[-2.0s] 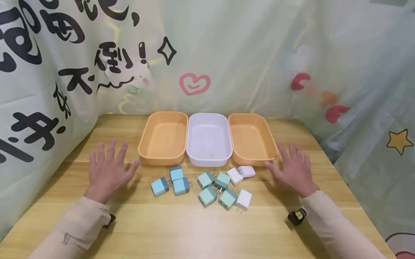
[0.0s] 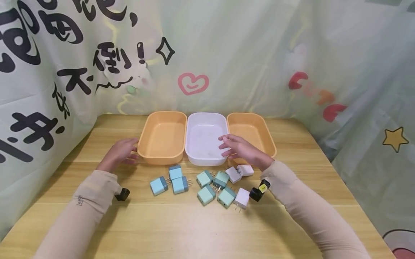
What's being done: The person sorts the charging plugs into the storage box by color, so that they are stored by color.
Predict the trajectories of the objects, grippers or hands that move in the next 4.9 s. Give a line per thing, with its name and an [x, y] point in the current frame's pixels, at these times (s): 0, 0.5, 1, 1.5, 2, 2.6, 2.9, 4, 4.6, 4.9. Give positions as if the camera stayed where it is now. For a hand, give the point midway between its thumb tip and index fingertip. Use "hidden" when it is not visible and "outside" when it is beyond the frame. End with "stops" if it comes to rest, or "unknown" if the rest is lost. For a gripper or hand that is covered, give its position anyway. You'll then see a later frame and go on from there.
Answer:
right hand: [225, 139] [212, 143] [197, 150] [186, 157] [178, 160] [174, 164] [173, 166] [174, 173] [175, 171] [174, 165]

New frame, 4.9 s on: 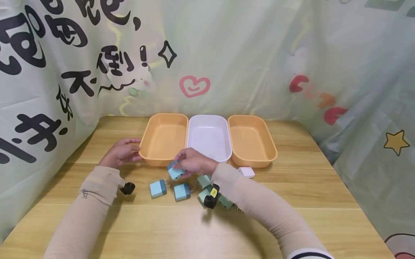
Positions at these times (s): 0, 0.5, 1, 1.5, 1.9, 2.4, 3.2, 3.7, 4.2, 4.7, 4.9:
blue charging plug: [175, 170] [172, 160] [167, 149] [162, 144] [161, 143] [155, 153] stops
right hand: [176, 167] [173, 155] [169, 144] [165, 140] [164, 141] [165, 139] [172, 138] [174, 152] [178, 172] [177, 183] [178, 190]

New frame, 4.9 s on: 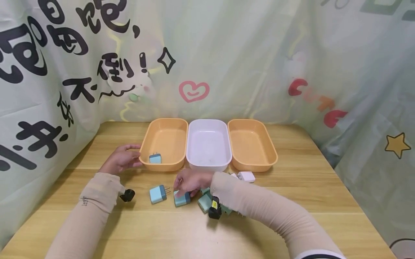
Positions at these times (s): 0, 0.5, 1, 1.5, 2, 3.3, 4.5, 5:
blue charging plug: [182, 198] [182, 197] [181, 196] [180, 194] [177, 186] [165, 158] [167, 146] [162, 150]
right hand: [177, 195] [180, 198] [179, 198] [178, 193] [174, 185] [166, 154] [169, 142] [171, 141]

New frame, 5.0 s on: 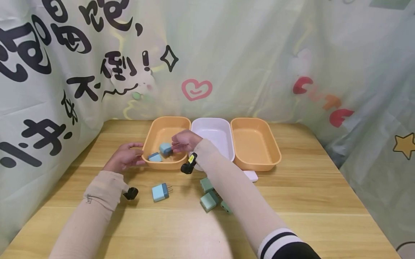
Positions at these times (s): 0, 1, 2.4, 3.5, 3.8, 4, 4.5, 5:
blue charging plug: [160, 192] [160, 192] [160, 192] [159, 188] [157, 184] [157, 180] [158, 167] [165, 154]
right hand: [174, 140] [173, 144] [162, 183] [161, 189] [158, 184] [158, 179] [160, 165] [168, 150]

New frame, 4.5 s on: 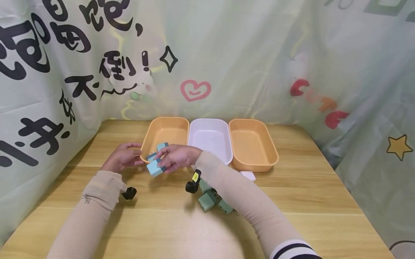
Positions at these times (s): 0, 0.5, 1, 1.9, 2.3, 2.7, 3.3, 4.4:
blue charging plug: [156, 167] [163, 154] [173, 146] [170, 151] [166, 158] stops
right hand: [158, 165] [166, 150] [176, 143] [174, 146] [175, 145] [178, 142] [185, 138] [210, 166]

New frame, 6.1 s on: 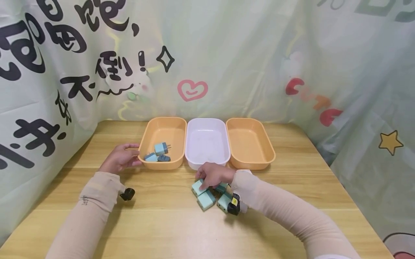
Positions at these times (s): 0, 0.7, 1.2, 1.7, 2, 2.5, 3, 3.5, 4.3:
green charging plug: [199, 188] [200, 188] [197, 186] [195, 176] [194, 164] [195, 152] [196, 146] [196, 147] [197, 158]
right hand: [201, 187] [203, 188] [200, 184] [197, 173] [197, 161] [197, 149] [199, 144] [200, 143] [203, 138]

